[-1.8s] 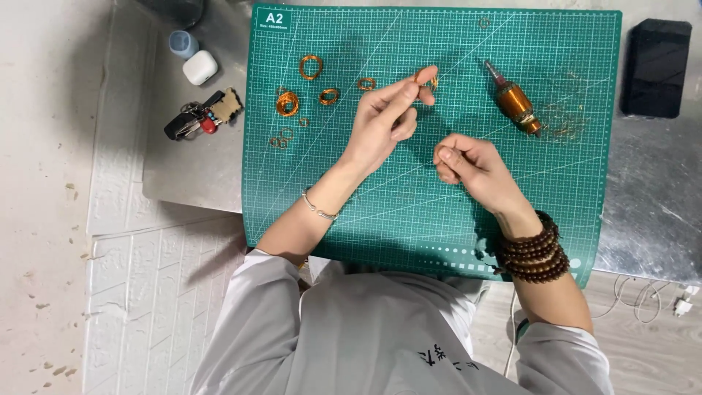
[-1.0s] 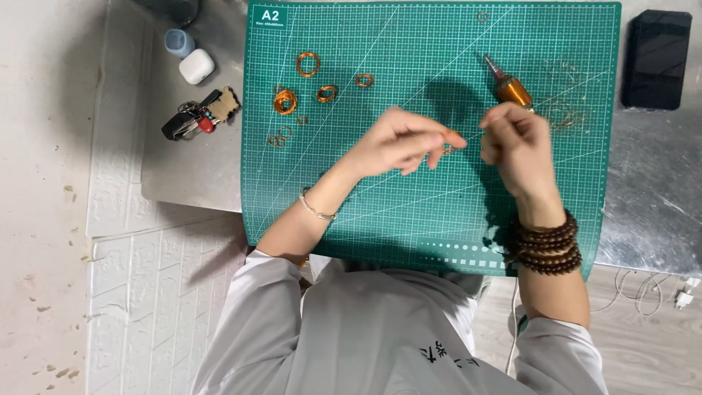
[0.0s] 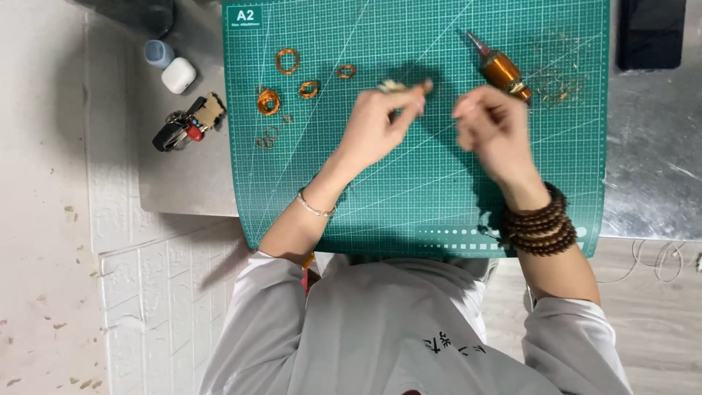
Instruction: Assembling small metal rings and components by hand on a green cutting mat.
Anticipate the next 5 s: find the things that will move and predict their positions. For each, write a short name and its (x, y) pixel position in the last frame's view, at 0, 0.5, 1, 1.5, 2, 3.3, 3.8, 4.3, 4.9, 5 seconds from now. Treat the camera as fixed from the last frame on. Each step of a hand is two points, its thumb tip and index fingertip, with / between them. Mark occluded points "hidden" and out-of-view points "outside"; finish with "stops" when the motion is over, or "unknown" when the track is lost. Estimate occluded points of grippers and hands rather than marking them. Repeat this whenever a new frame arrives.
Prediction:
copper wire coil: (422, 89) (431, 131) (430, 107) (429, 104) (441, 117) (420, 81) (435, 107) (440, 119) (430, 93) (427, 92)
left hand: (421, 105)/(432, 104) (427, 127)/(440, 134) (417, 110)/(438, 103) (426, 111)/(443, 109) (435, 122)/(448, 121) (417, 99)/(435, 76) (425, 115)/(440, 109) (432, 127)/(449, 124) (417, 104)/(438, 86) (417, 104)/(437, 87)
right hand: (459, 104)/(451, 121) (461, 98)/(449, 114) (433, 114)/(424, 131) (469, 98)/(455, 114) (475, 95)/(462, 111) (430, 126)/(422, 147) (454, 110)/(441, 128) (450, 109)/(440, 128) (432, 122)/(422, 138) (434, 118)/(426, 134)

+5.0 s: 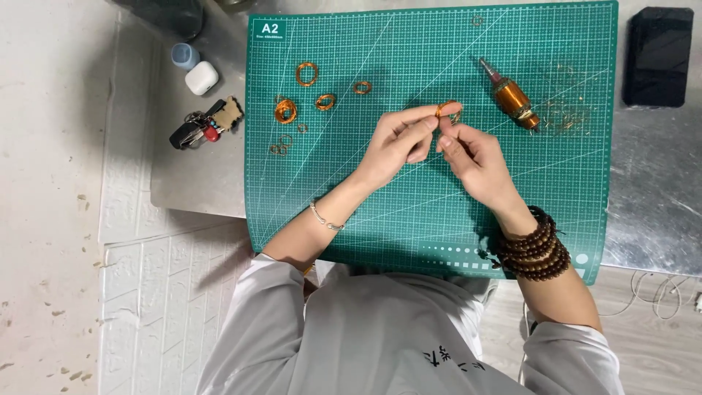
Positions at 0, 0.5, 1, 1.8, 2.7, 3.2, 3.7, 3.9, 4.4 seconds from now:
copper wire coil: (442, 112) (455, 140) (442, 112) (453, 129) (456, 133) (449, 142) (450, 114) (448, 111) (449, 138)
left hand: (432, 123)/(452, 108) (453, 141)/(459, 149) (437, 118)/(455, 110) (438, 125)/(457, 134) (445, 126)/(455, 144) (441, 142)/(449, 154) (439, 125)/(459, 113) (441, 127)/(458, 114) (443, 140)/(449, 154)
right hand: (447, 137)/(438, 152) (478, 120)/(465, 137) (446, 143)/(436, 158) (471, 127)/(465, 136) (451, 147)/(446, 137) (447, 156)/(443, 152) (447, 137)/(438, 137) (453, 129)/(445, 125) (445, 145)/(439, 138)

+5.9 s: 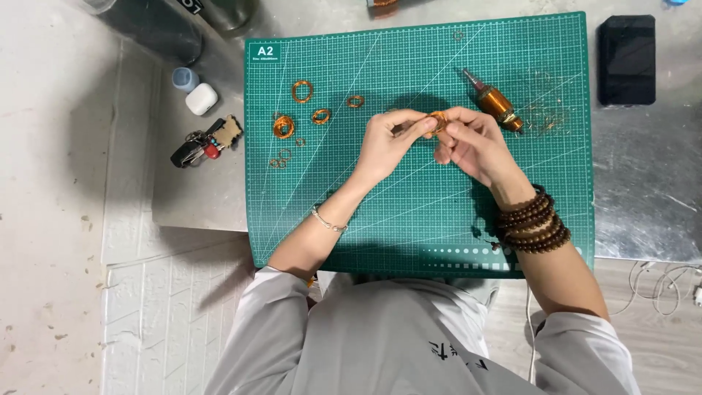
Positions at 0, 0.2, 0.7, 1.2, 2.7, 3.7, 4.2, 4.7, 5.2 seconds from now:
copper wire coil: (437, 122) (435, 124) (434, 128) (433, 130) (432, 140) (428, 122) (431, 128) (428, 123) (427, 122)
left hand: (434, 123)/(440, 121) (436, 125)/(437, 118) (435, 125)/(439, 117) (434, 129)/(440, 121) (435, 129)/(437, 148) (419, 112)/(426, 132) (418, 113)/(425, 132) (416, 112)/(423, 130) (415, 112)/(424, 126)
right hand: (444, 127)/(432, 125) (446, 125)/(435, 129) (443, 127)/(438, 136) (443, 128)/(438, 138) (440, 133)/(427, 128) (436, 141)/(436, 134) (443, 130)/(439, 134) (454, 119)/(449, 125) (452, 119)/(448, 121)

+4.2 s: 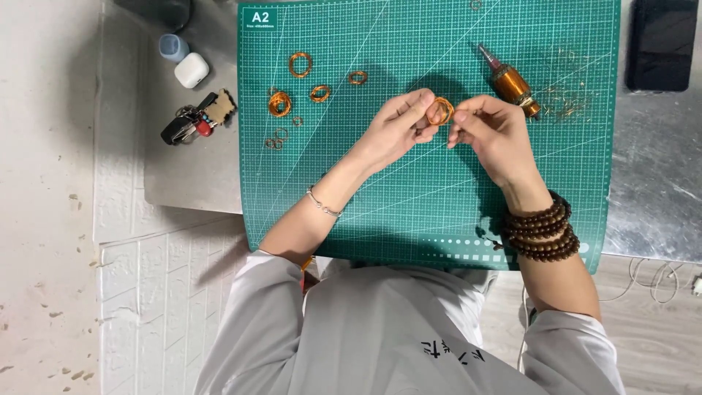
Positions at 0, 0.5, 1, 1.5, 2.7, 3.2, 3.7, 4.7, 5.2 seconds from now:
left hand: (428, 94)/(434, 116) (426, 92)/(432, 113) (424, 92)/(434, 108) (429, 96)/(437, 105) (439, 100)/(445, 108) (439, 103)/(441, 112) stops
right hand: (454, 113)/(449, 118) (468, 102)/(461, 109) (465, 101)/(460, 104) (449, 121)/(446, 114) (440, 118)/(449, 98) (443, 116)/(448, 96) (447, 110)/(445, 107) (444, 115)/(451, 98) (446, 110)/(448, 108)

